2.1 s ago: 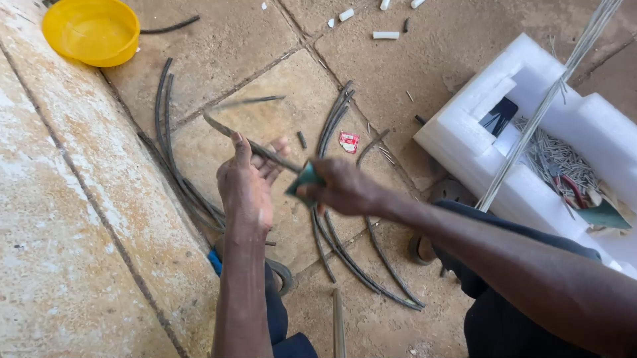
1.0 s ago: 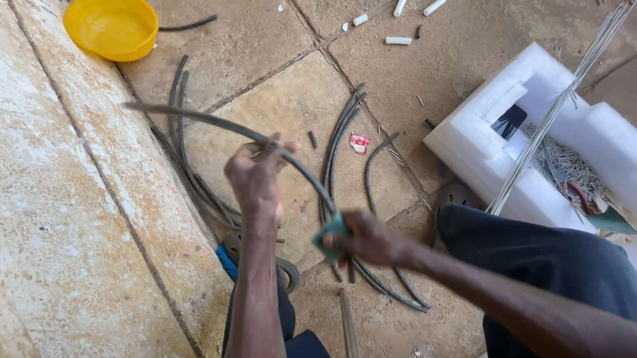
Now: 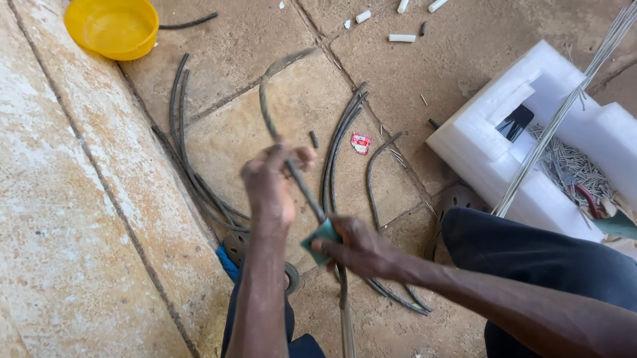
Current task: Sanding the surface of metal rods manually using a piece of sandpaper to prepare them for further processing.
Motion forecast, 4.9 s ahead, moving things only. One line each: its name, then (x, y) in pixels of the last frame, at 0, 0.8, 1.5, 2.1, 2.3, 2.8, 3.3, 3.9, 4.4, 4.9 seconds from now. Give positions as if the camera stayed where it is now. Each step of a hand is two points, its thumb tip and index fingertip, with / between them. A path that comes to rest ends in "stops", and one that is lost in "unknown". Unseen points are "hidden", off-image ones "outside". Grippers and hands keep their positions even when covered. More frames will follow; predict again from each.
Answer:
long curved dark rod: (296, 176) (321, 152) (308, 169) (302, 170) (299, 150) (310, 168) (322, 174) (301, 194) (298, 193) (373, 175)
folded green sandpaper piece: (321, 243) (345, 177) (323, 205) (320, 204) (330, 193) (326, 207) (329, 196) (316, 230) (315, 228) (361, 133)
left hand: (284, 136)/(296, 143) (327, 152)/(332, 156) (302, 145)/(309, 150) (294, 145)/(294, 151) (308, 149)/(309, 153) (330, 160)/(315, 154) (328, 146)/(326, 151) (279, 149)/(291, 157) (270, 152)/(282, 162) (336, 148)/(360, 159)
right hand: (315, 248)/(315, 249) (324, 187)/(328, 187) (321, 211)/(321, 208) (316, 214)/(317, 212) (315, 204)/(322, 198) (317, 211)/(320, 214) (322, 201)/(320, 201) (309, 236)/(312, 237) (309, 235)/(314, 237) (349, 128)/(348, 134)

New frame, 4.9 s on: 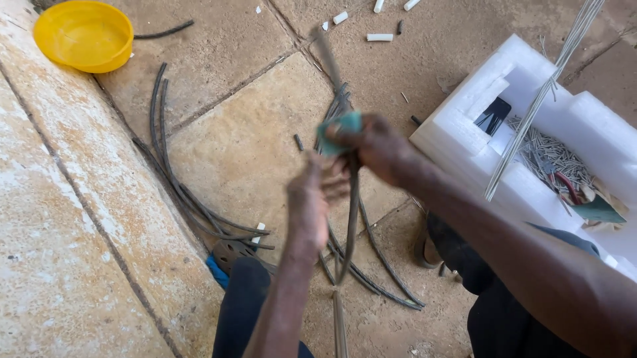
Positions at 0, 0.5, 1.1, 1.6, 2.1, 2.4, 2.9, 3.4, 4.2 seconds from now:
long curved dark rod: (354, 174) (379, 171) (370, 174) (355, 166) (357, 165) (376, 144) (382, 139) (380, 134) (353, 142)
folded green sandpaper piece: (339, 133) (363, 100) (387, 87) (367, 102) (344, 126) (386, 78) (393, 73) (389, 74) (347, 107)
left hand: (314, 150)/(341, 158) (378, 191)/(379, 194) (364, 191)/(362, 192) (358, 178)/(353, 182) (365, 175)/(363, 180) (369, 173)/(361, 168) (366, 169)/(365, 166) (368, 170)/(366, 168) (348, 162)/(356, 174)
right hand: (327, 128)/(327, 135) (354, 89)/(349, 103) (376, 73)/(371, 90) (354, 90)/(351, 104) (331, 113)/(329, 127) (380, 69)/(372, 72) (393, 52)/(380, 73) (387, 56)/(372, 79) (339, 91)/(333, 109)

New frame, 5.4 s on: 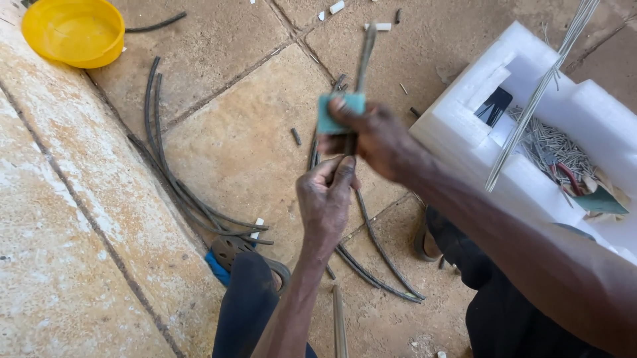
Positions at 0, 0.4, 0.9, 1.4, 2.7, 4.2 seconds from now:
long curved dark rod: (351, 144) (382, 144) (340, 149) (352, 142) (340, 120) (243, 165)
folded green sandpaper piece: (340, 112) (367, 86) (326, 120) (350, 93) (326, 121) (300, 258)
left hand: (350, 159)/(356, 163) (374, 203)/(364, 193) (348, 161)/(355, 179) (355, 158)/(355, 169) (336, 154)/(358, 163) (230, 146)/(247, 142)
right hand: (331, 96)/(323, 118) (358, 81)/(350, 100) (315, 110)/(310, 118) (341, 78)/(331, 89) (309, 116)/(311, 133) (292, 270)/(299, 266)

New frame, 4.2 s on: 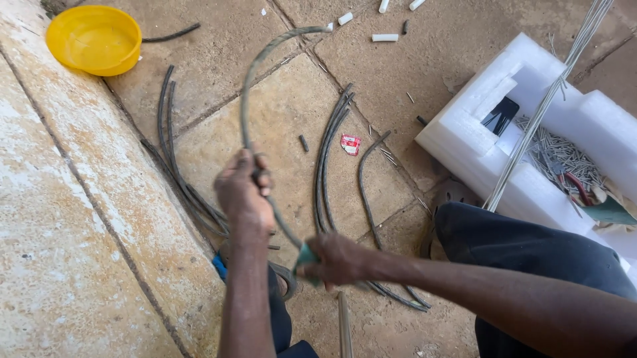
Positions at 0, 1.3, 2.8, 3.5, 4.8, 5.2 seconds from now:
long curved dark rod: (254, 171) (267, 171) (267, 176) (277, 208) (352, 252) (373, 248)
folded green sandpaper piece: (308, 263) (317, 256) (316, 258) (315, 275) (317, 249) (317, 230)
left hand: (241, 152)/(257, 148) (239, 142)/(274, 160) (241, 145)/(265, 152) (214, 162)/(242, 162) (231, 152)/(247, 151) (244, 157)/(265, 156)
right hand: (299, 274)/(306, 271) (297, 254)/(321, 257) (295, 261)/(319, 263) (292, 276)/(319, 283) (296, 255)/(319, 257) (297, 228)/(319, 232)

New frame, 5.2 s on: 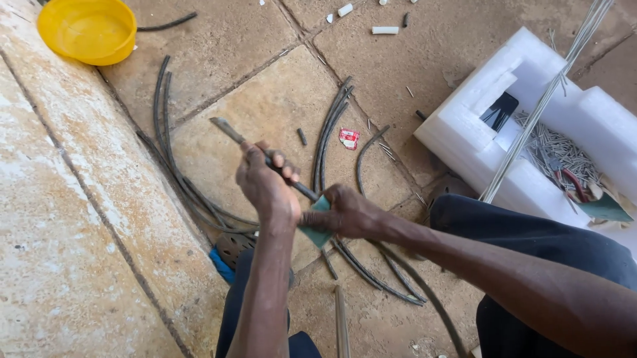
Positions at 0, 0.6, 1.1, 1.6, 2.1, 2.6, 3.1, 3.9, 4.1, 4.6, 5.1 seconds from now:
long curved dark rod: (373, 241) (348, 244) (355, 230) (349, 231) (353, 230) (357, 231) (389, 234) (416, 153) (381, 163) (372, 173) (364, 160)
folded green sandpaper piece: (317, 222) (319, 244) (322, 232) (320, 233) (322, 229) (321, 226) (320, 218) (421, 71) (353, 126) (345, 140) (350, 132)
left hand: (245, 146)/(266, 146) (207, 144)/(232, 143) (224, 138)/(242, 137) (229, 136)/(250, 137) (213, 144)/(241, 141) (216, 136)/(244, 136) (228, 138)/(250, 138) (407, 195)/(416, 192) (385, 171)/(400, 178) (367, 165)/(390, 184) (371, 169)/(376, 185)
right hand: (297, 219)/(319, 224) (301, 247)/(320, 245) (300, 230)/(322, 233) (300, 232)/(320, 233) (299, 230)/(322, 232) (299, 228)/(320, 229) (302, 216)/(322, 217) (415, 45)/(408, 74) (336, 106)/(350, 130) (326, 122)/(340, 146) (327, 114)/(342, 137)

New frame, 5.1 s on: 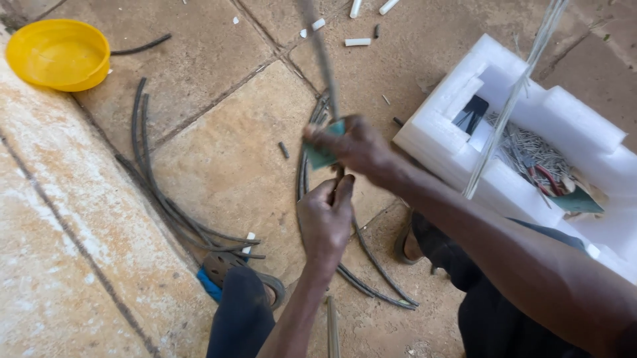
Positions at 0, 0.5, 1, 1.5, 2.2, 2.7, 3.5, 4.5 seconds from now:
long curved dark rod: (340, 171) (362, 164) (360, 154) (362, 129) (337, 161) (354, 160) (348, 150) (344, 150)
folded green sandpaper piece: (323, 145) (368, 97) (384, 87) (370, 92) (323, 140) (344, 112) (354, 101) (357, 97)
left hand: (348, 180)/(355, 195) (354, 183)/(365, 190) (349, 181)/(361, 187) (349, 173)/(359, 178) (350, 175)/(355, 188) (355, 204)/(356, 208) (349, 176)/(359, 205) (347, 176)/(351, 195)
right hand: (300, 130)/(317, 150) (357, 73)/(362, 96) (379, 60)/(377, 88) (363, 61)/(368, 93) (304, 124)/(322, 145) (319, 91)/(333, 114) (339, 76)/(344, 108) (348, 79)/(348, 102)

